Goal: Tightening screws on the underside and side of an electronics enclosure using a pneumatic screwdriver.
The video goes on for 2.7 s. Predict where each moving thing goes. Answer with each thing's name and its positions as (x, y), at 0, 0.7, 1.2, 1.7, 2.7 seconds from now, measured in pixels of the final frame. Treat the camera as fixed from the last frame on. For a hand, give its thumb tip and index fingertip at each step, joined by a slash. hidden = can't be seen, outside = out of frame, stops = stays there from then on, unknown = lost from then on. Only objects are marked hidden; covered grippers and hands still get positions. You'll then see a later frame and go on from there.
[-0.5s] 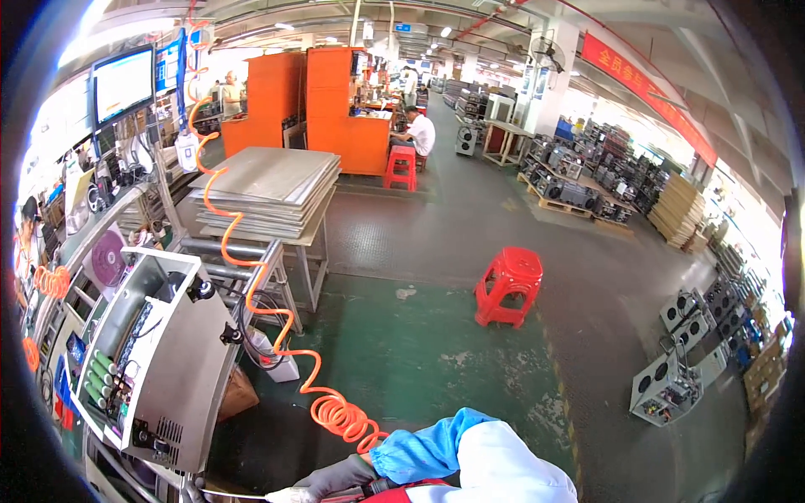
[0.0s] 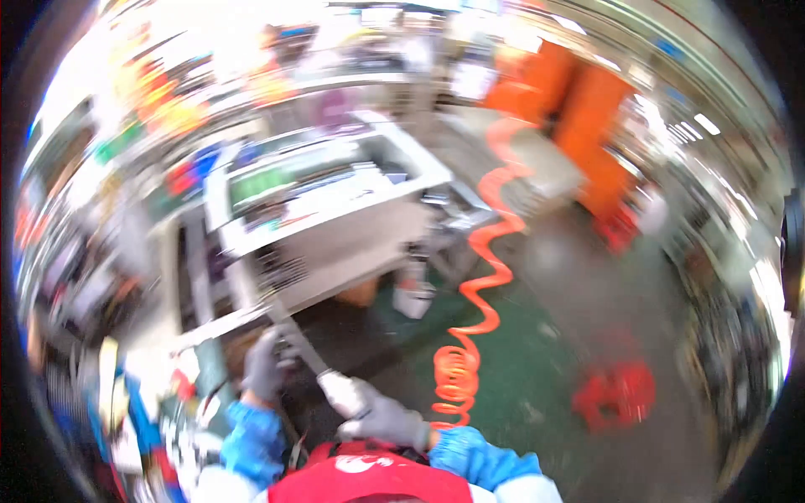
pneumatic screwdriver: (342, 395) (324, 366) (315, 363) (310, 367) (340, 392)
left hand: (276, 334)/(287, 332) (315, 350)/(329, 359) (305, 346)/(317, 354) (302, 348)/(315, 359) (240, 358)/(248, 361)
right hand: (345, 429)/(342, 380) (318, 387)/(315, 354) (307, 385)/(307, 352) (302, 385)/(302, 362) (361, 420)/(345, 386)

